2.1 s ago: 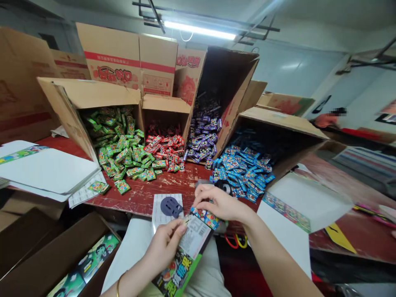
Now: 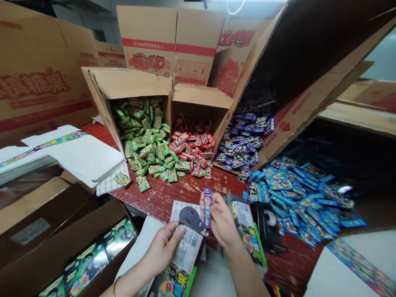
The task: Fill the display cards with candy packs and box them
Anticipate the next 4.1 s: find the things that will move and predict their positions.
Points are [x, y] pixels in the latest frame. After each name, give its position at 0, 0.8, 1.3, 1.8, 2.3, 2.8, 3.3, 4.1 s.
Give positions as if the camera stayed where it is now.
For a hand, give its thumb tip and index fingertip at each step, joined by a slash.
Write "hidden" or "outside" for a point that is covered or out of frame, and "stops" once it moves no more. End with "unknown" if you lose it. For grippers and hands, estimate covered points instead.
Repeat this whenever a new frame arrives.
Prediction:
black and green printed candy pouch: [179, 266] [178, 244] [175, 246] [175, 272] [167, 265] [159, 257] [165, 286] outside
red candy pack: [208, 172] [208, 173] [217, 190] [192, 225] hidden hidden hidden hidden
green candy pack: [172, 175] [172, 175] [172, 175] [172, 175] [172, 175] [173, 184] [180, 226] [176, 244]
left hand: [184, 229]/[189, 233] [174, 225]/[179, 231] [175, 221]/[179, 226] [179, 230]/[183, 236] unknown
right hand: [208, 207]/[207, 202] [204, 178]/[208, 174] [224, 187]/[225, 188] [185, 211]/[184, 215] [173, 190]/[177, 192] [173, 181]/[178, 178] [185, 228]/[183, 222] [182, 259]/[193, 246]

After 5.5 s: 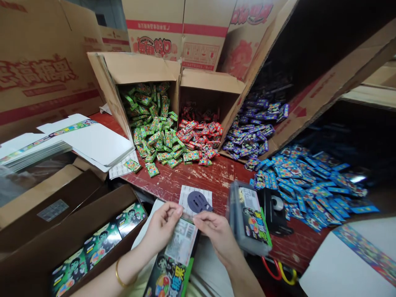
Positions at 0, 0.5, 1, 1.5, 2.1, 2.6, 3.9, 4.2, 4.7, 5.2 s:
black and green printed candy pouch: [174, 260] [177, 255] [190, 235] [190, 236] [190, 236] [187, 258] [201, 236] [193, 267] [195, 278] [198, 279]
left hand: [183, 211]/[183, 215] [189, 215]/[185, 212] [203, 202]/[198, 202] [202, 201]/[197, 202] [202, 200]/[197, 200] [211, 231]/[197, 211] [202, 222]/[188, 199] [195, 233]/[190, 214] [208, 236]/[204, 229] [215, 243]/[208, 232]
right hand: [195, 221]/[194, 221] [206, 214]/[203, 211] [209, 195]/[209, 196] [205, 191]/[205, 177] [212, 189]/[216, 179] [204, 212]/[211, 195] [244, 254]/[279, 243] [216, 240]/[241, 227] [217, 240]/[246, 224] [225, 242]/[226, 226]

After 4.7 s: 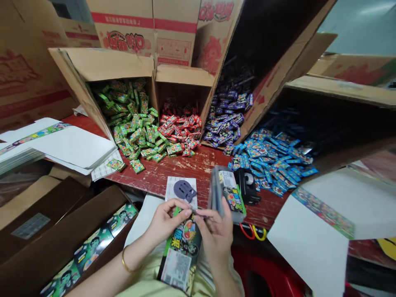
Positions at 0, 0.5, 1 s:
left hand: [190, 214]/[187, 209] [197, 219]/[192, 212] [194, 207]/[193, 211]
right hand: [199, 216]/[222, 199] [206, 216]/[207, 204] [202, 206]/[203, 208]

